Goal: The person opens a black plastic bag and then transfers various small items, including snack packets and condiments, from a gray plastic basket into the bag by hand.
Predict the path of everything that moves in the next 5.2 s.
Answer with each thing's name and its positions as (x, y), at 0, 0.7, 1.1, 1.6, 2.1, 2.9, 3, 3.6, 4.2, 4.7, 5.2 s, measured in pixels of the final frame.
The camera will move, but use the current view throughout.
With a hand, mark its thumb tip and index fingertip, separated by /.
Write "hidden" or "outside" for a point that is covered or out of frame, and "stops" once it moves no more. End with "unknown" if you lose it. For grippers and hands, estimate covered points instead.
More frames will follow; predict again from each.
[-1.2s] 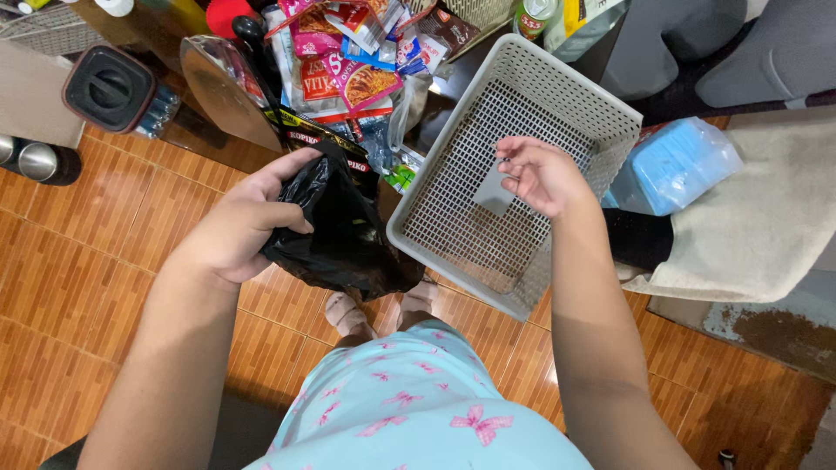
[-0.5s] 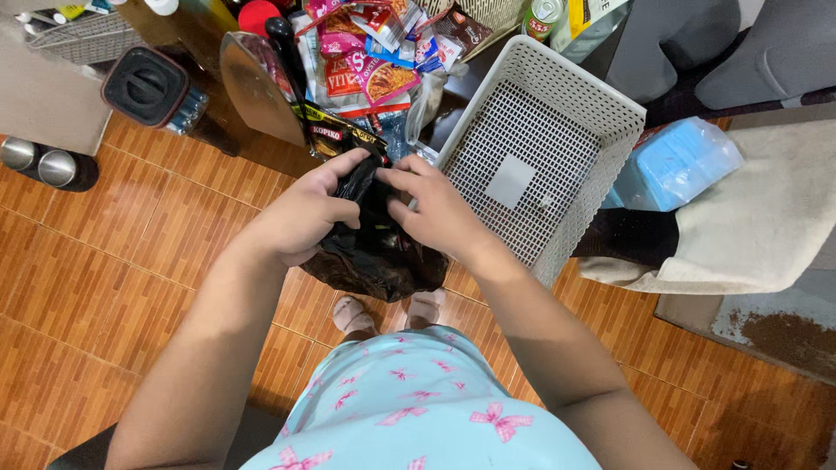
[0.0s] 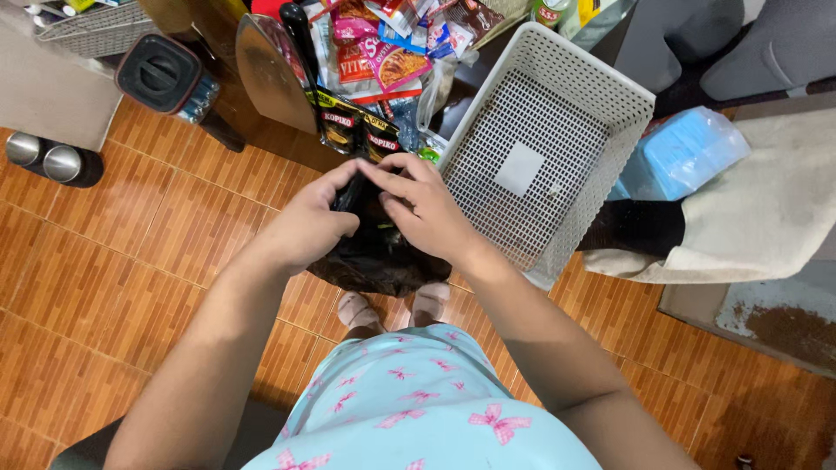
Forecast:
black plastic bag: (376, 245) (276, 277) (107, 321) outside outside (72, 267) (19, 274) (44, 271) (55, 246) (88, 179) (80, 136)
left hand: (355, 224)/(374, 166) (210, 305)/(233, 231) outside (106, 322)/(67, 317) (130, 313)/(122, 293) (4, 318)/(13, 323) outside outside outside/(11, 229) (43, 179)/(55, 185) (31, 137)/(41, 146)
right hand: (386, 206)/(361, 166) (325, 234)/(323, 217) (169, 224)/(179, 219) outside outside (133, 167)/(133, 155) (140, 173)/(142, 165) (155, 194)/(155, 187) (9, 154)/(5, 146) (86, 124)/(97, 101) (126, 111)/(143, 97)

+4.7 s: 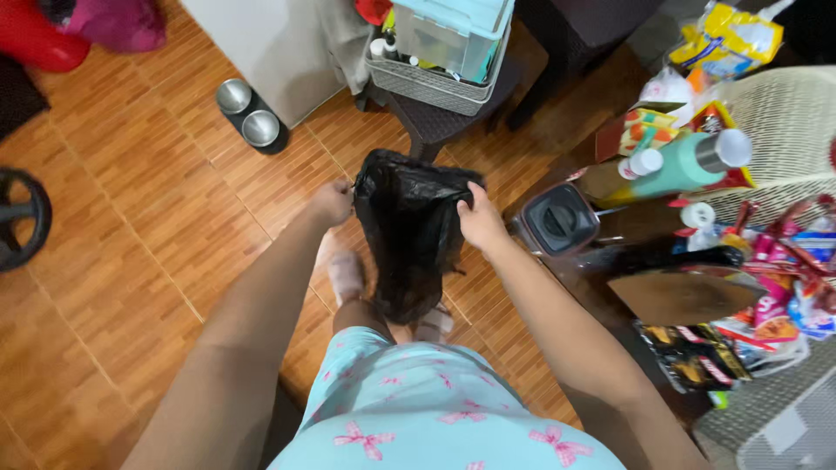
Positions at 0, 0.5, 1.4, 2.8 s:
black plastic bag: (410, 230) (393, 170) (399, 152) (349, 183)
left hand: (351, 192)/(353, 199) (343, 141)/(341, 148) (394, 144)/(397, 150) (160, 175)/(173, 179)
right hand: (460, 203)/(471, 185) (452, 179)/(465, 171) (437, 164)/(447, 165) (230, 146)/(236, 149)

